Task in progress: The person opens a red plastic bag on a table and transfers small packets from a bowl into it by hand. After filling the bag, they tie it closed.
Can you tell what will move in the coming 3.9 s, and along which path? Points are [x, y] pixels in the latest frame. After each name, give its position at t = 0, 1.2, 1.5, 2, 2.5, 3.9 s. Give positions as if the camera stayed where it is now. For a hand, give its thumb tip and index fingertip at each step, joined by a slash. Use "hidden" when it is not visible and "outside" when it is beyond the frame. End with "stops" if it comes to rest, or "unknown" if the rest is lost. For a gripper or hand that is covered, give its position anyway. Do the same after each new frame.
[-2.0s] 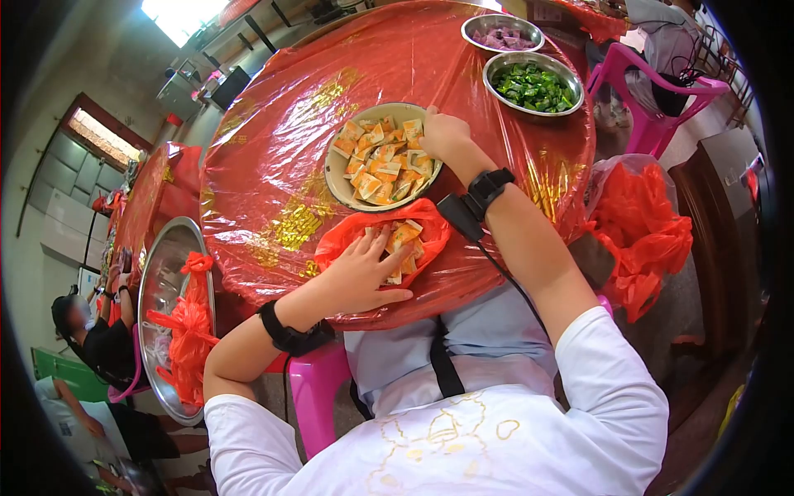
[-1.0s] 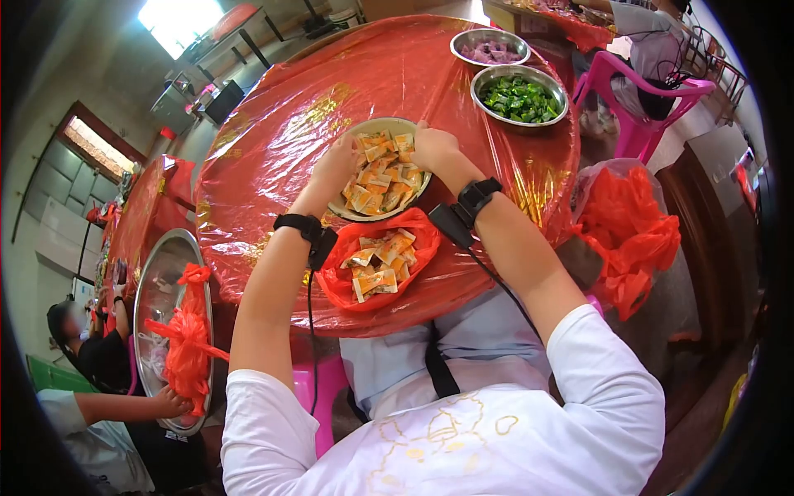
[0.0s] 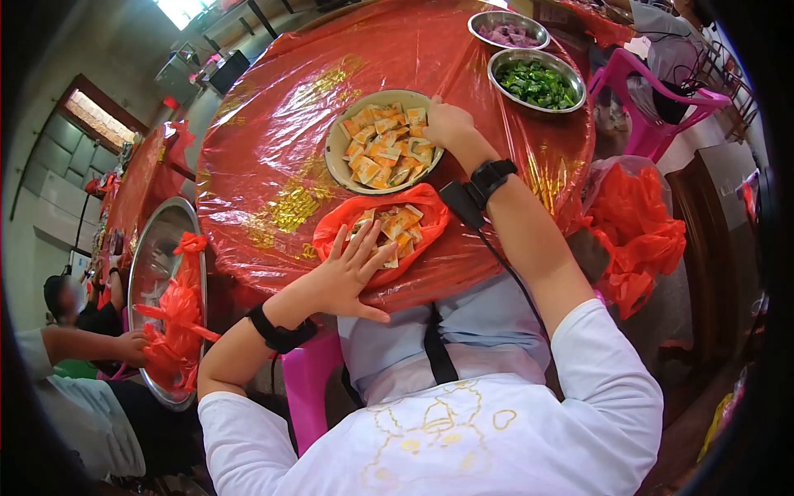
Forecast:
red plastic bag of packets: [382, 232] [382, 232] [382, 232] [382, 232] [382, 232] [374, 251]
small orange and white packet: hidden [357, 179] [363, 233] [354, 234] [354, 234] hidden
left hand: [389, 318]/[395, 245] [359, 177]/[370, 155] [394, 292]/[409, 240] [381, 203]/[386, 179] [352, 180]/[333, 170] [286, 287]/[293, 263]
right hand: [424, 131]/[441, 104] [424, 131]/[439, 105] [422, 130]/[439, 104] [425, 131]/[440, 103] [419, 105]/[444, 85] [496, 235]/[494, 220]

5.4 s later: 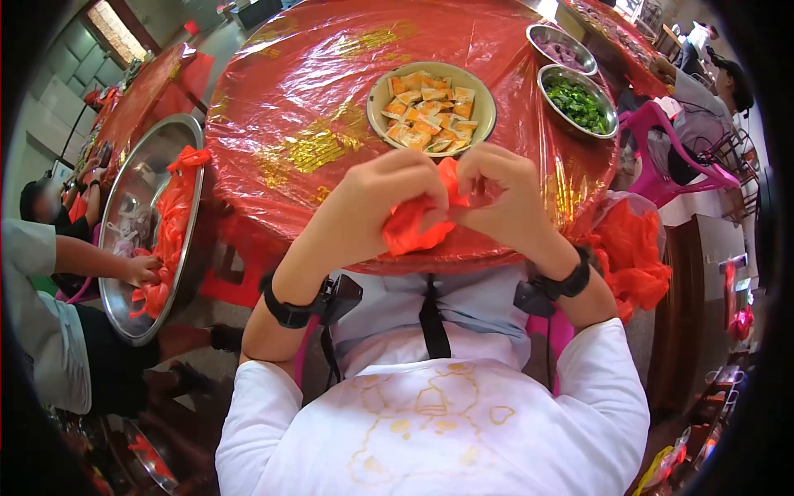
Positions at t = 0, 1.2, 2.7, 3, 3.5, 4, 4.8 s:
red plastic bag of packets: [419, 216] [439, 207] [154, 248] [140, 245] [119, 251] hidden hidden
red plastic bag: hidden hidden hidden hidden hidden [632, 254] [675, 226]
left hand: [433, 214]/[435, 198] [427, 238]/[446, 190] [148, 278]/[144, 270] [120, 268]/[114, 259] [122, 263]/[109, 272] [136, 224]/[136, 215] [340, 182]/[341, 134]
right hand: [458, 207]/[459, 187] [461, 251]/[457, 233] [614, 270]/[619, 257] [605, 260]/[610, 256] [605, 260]/[608, 261] [639, 250]/[643, 246] [714, 196]/[714, 183]

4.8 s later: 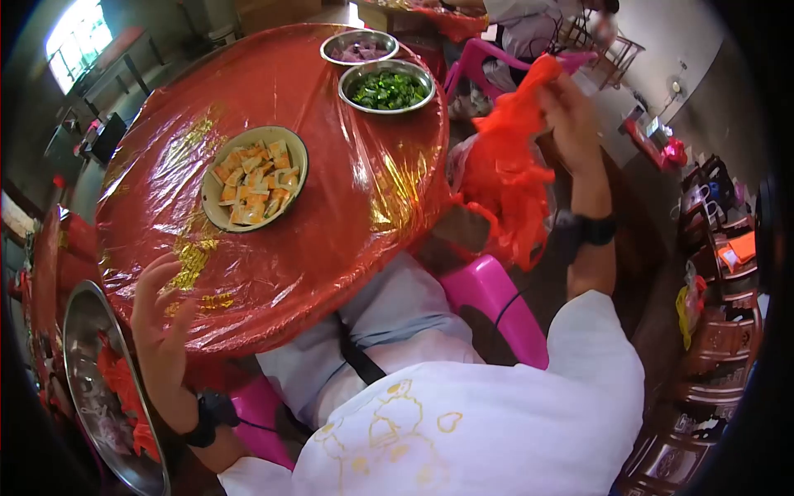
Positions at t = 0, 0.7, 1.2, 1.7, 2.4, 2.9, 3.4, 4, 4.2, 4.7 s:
red plastic bag: [511, 143] [283, 237] [278, 238] [292, 248] [287, 262] [279, 260] [284, 263] [292, 260] [290, 258] [281, 253]
left hand: [185, 298]/[168, 261] [250, 283]/[253, 257] [263, 275]/[260, 271] [268, 283]/[260, 294] [245, 302]/[255, 283] [254, 297]/[243, 288] [262, 319]/[260, 271] [270, 288]/[255, 256] [261, 268]/[253, 253] [215, 164]/[206, 157]
right hand: [536, 86]/[533, 74] [299, 144]/[279, 141] [288, 253]/[274, 247] [330, 267]/[312, 231] [324, 255]/[323, 248] [321, 254]/[311, 246] [310, 240]/[304, 236] [301, 216]/[294, 209] [295, 213]/[295, 210] [281, 145]/[290, 145]

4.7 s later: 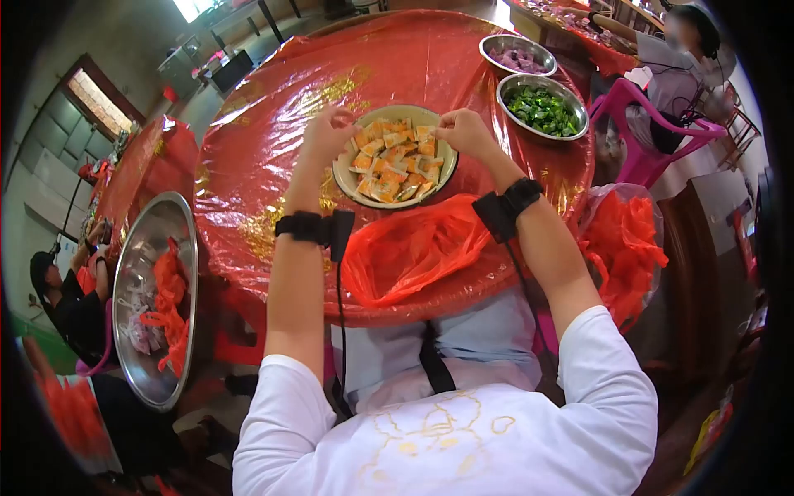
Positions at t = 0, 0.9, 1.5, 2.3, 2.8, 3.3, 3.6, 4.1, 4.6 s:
small orange and white packet: [359, 138] [404, 166] [411, 245] stops
small orange and white packet: hidden hidden hidden [366, 148] [434, 213] stops
small orange and white packet: hidden hidden hidden hidden hidden hidden hidden [387, 173] [403, 195]
left hand: [359, 129]/[350, 119] [380, 164]/[383, 161] [407, 206]/[405, 198] [354, 146]/[352, 142] [428, 205]/[427, 198] [413, 182]/[406, 177] [374, 182]/[362, 167] [390, 187]/[384, 168] [402, 172]/[391, 163]

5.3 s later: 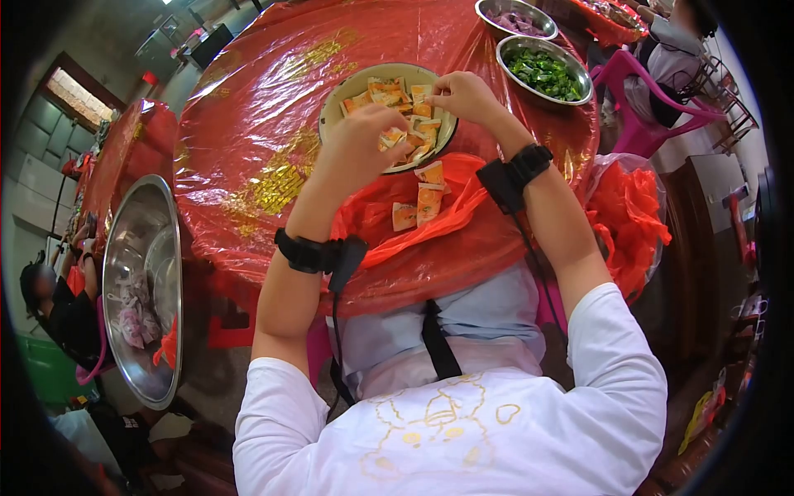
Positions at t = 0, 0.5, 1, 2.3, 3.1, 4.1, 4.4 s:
small orange and white packet: hidden [363, 141] [369, 129] [379, 216] stops
small orange and white packet: hidden hidden hidden [409, 141] [394, 224] [381, 231] [381, 231]
small orange and white packet: hidden hidden hidden hidden hidden [387, 134] [378, 111]
left hand: [410, 152]/[406, 135] [367, 159]/[362, 136] [385, 140]/[369, 123] [412, 145]/[398, 139] [394, 231]/[397, 216] [380, 150]/[389, 127] [370, 135]/[368, 107]

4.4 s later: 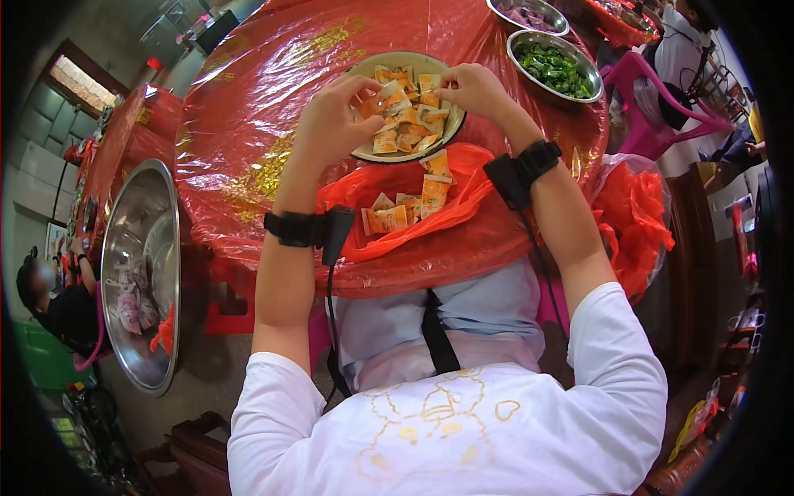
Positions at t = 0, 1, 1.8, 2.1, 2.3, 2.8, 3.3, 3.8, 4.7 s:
small orange and white packet: [386, 98] [411, 206] stops
small orange and white packet: hidden [372, 123] [393, 163] [382, 220] [367, 224] stops
small orange and white packet: hidden hidden hidden hidden hidden hidden [378, 112] [384, 156] [389, 214]
left hand: [377, 122]/[376, 94] [371, 125]/[365, 107] [380, 137]/[385, 131] [383, 209]/[385, 201] [382, 197]/[382, 190] [383, 128]/[377, 120] [373, 113]/[370, 108] [362, 119]/[363, 118] [366, 114]/[365, 105]

